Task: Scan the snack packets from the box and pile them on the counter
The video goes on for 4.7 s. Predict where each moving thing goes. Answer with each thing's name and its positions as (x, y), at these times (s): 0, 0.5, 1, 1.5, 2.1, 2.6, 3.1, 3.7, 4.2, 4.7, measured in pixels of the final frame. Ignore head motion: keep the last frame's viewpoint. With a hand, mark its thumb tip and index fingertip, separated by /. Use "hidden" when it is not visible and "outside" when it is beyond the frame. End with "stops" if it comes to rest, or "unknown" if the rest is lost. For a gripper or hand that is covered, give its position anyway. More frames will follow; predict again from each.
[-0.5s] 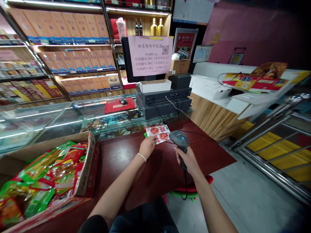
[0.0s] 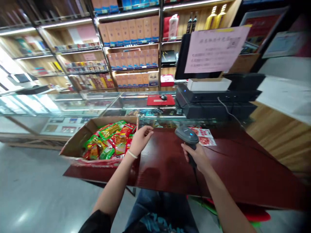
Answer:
handheld barcode scanner: (188, 137) (149, 132) (148, 132) (160, 131) (179, 137) (223, 147) (227, 147) (175, 136) (153, 131) (157, 125)
red-edged orange snack packet: (120, 142) (120, 142) (120, 143) (127, 128) (153, 130) (181, 125) (191, 132) stops
left hand: (152, 133)/(153, 130) (110, 135)/(110, 136) (118, 145)/(114, 146) (121, 130)/(120, 132) (149, 130)/(147, 130) (181, 131)/(182, 127) (189, 134)/(190, 132) (138, 129)/(138, 125) (119, 137)/(123, 133) (118, 131)/(119, 130)
right hand: (181, 144)/(185, 148) (145, 138)/(150, 138) (144, 138)/(150, 139) (156, 139)/(161, 135) (175, 143)/(177, 142) (216, 151)/(220, 154) (220, 151)/(223, 155) (169, 142)/(174, 145) (149, 138)/(155, 139) (153, 132)/(157, 135)

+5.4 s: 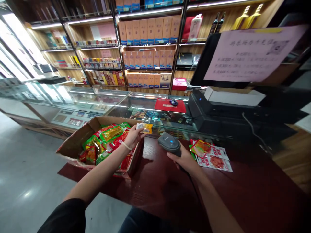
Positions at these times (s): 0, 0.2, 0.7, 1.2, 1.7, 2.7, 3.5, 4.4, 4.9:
handheld barcode scanner: (170, 144) (172, 149) (207, 161) (266, 188) (243, 178) (165, 151) (173, 152) (230, 172) (224, 174)
small yellow and white snack packet: (144, 128) (146, 128) (164, 133) (206, 144) (202, 146) stops
red snack packet: hidden hidden hidden (129, 154) (129, 154) (129, 154) (125, 128) (182, 152) (176, 152)
left hand: (145, 128)/(143, 125) (146, 127)/(145, 125) (166, 131)/(163, 130) (207, 150)/(212, 151) (202, 152)/(206, 152) (131, 151)/(134, 147) (118, 124)/(116, 123) (175, 161)/(176, 153) (173, 159)/(170, 149)
right hand: (167, 153)/(169, 143) (167, 158)/(169, 149) (201, 168)/(205, 167) (255, 192)/(257, 196) (232, 182)/(236, 187) (159, 158)/(166, 162) (167, 160)/(174, 163) (220, 178)/(221, 182) (214, 180)/(218, 187)

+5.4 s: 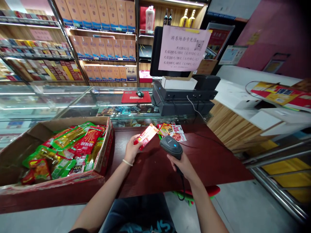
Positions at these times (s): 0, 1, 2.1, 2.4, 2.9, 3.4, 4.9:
handheld barcode scanner: (172, 148) (200, 147) (129, 133) (133, 133) (141, 133) (150, 141) (208, 149)
red snack packet: (147, 136) (172, 131) stops
red snack packet: hidden hidden (95, 132) (96, 133) (85, 128) (123, 130) (184, 139)
left hand: (143, 142)/(141, 135) (167, 134)/(169, 130) (96, 145)/(94, 135) (90, 150)/(95, 136) (84, 133)/(88, 130) (120, 135)/(124, 131) (178, 144)/(181, 138)
right hand: (167, 155)/(170, 156) (193, 153)/(195, 158) (124, 142)/(131, 145) (128, 142)/(135, 144) (135, 143)/(142, 146) (145, 151)/(150, 145) (202, 154)/(204, 155)

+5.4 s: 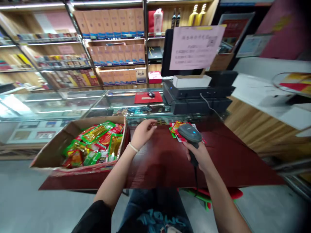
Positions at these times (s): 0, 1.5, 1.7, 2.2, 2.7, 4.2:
handheld barcode scanner: (190, 135) (151, 132) (151, 132) (156, 130) (172, 130) (224, 143)
green snack packet: (114, 147) (114, 147) (115, 144) (95, 122) (133, 133) (190, 133)
left hand: (155, 127)/(157, 122) (115, 151)/(110, 148) (116, 152)/(112, 149) (97, 125)/(99, 126) (139, 128)/(142, 130) (184, 132)/(183, 130)
right hand: (183, 142)/(187, 147) (146, 140)/(150, 141) (146, 140)/(151, 142) (151, 139)/(157, 142) (167, 138)/(172, 142) (217, 148)/(219, 149)

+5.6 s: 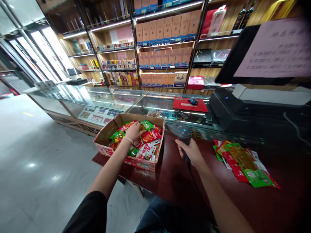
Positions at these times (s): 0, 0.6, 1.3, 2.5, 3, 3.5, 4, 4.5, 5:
handheld barcode scanner: (181, 133) (192, 136) (226, 150) outside outside outside (224, 152) (196, 140) (203, 142)
green snack packet: (141, 127) (140, 117) (175, 125) (260, 166) (265, 166) (263, 162) stops
red snack packet: (151, 135) (151, 135) (151, 135) (151, 135) (151, 135) (151, 135) (151, 135) (151, 135) (162, 133)
left hand: (145, 132)/(143, 127) (137, 117)/(139, 116) (178, 130)/(174, 127) (247, 164)/(256, 168) (265, 176)/(271, 175) (237, 153)/(242, 150) (160, 132)/(162, 129) (151, 146)/(153, 134) unknown
right hand: (175, 139)/(180, 142) (186, 141)/(190, 144) (217, 156)/(221, 159) outside outside (303, 196)/(303, 204) (215, 158)/(214, 159) (189, 147)/(191, 148) (196, 148)/(197, 149)

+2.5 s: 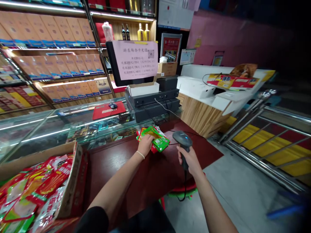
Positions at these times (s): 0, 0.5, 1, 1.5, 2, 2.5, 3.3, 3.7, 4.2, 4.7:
handheld barcode scanner: (183, 140) (187, 142) (165, 142) (118, 150) (97, 153) (103, 151) (122, 148) (128, 149) (173, 143) (191, 145)
red snack packet: (51, 183) (51, 183) (51, 183) (51, 183) (51, 183) (65, 168) (84, 147) (95, 145) (140, 137) (168, 141)
left hand: (151, 141)/(155, 140) (161, 141)/(164, 138) (136, 141)/(138, 137) (53, 169)/(57, 163) (64, 189)/(62, 171) unknown
right hand: (178, 147)/(181, 148) (182, 147)/(185, 149) (159, 150)/(163, 153) (111, 161)/(117, 160) (90, 166)/(98, 163) (96, 162)/(104, 160) (115, 160)/(124, 157) (123, 160)/(130, 160) (168, 149)/(172, 150) (185, 149)/(188, 152)

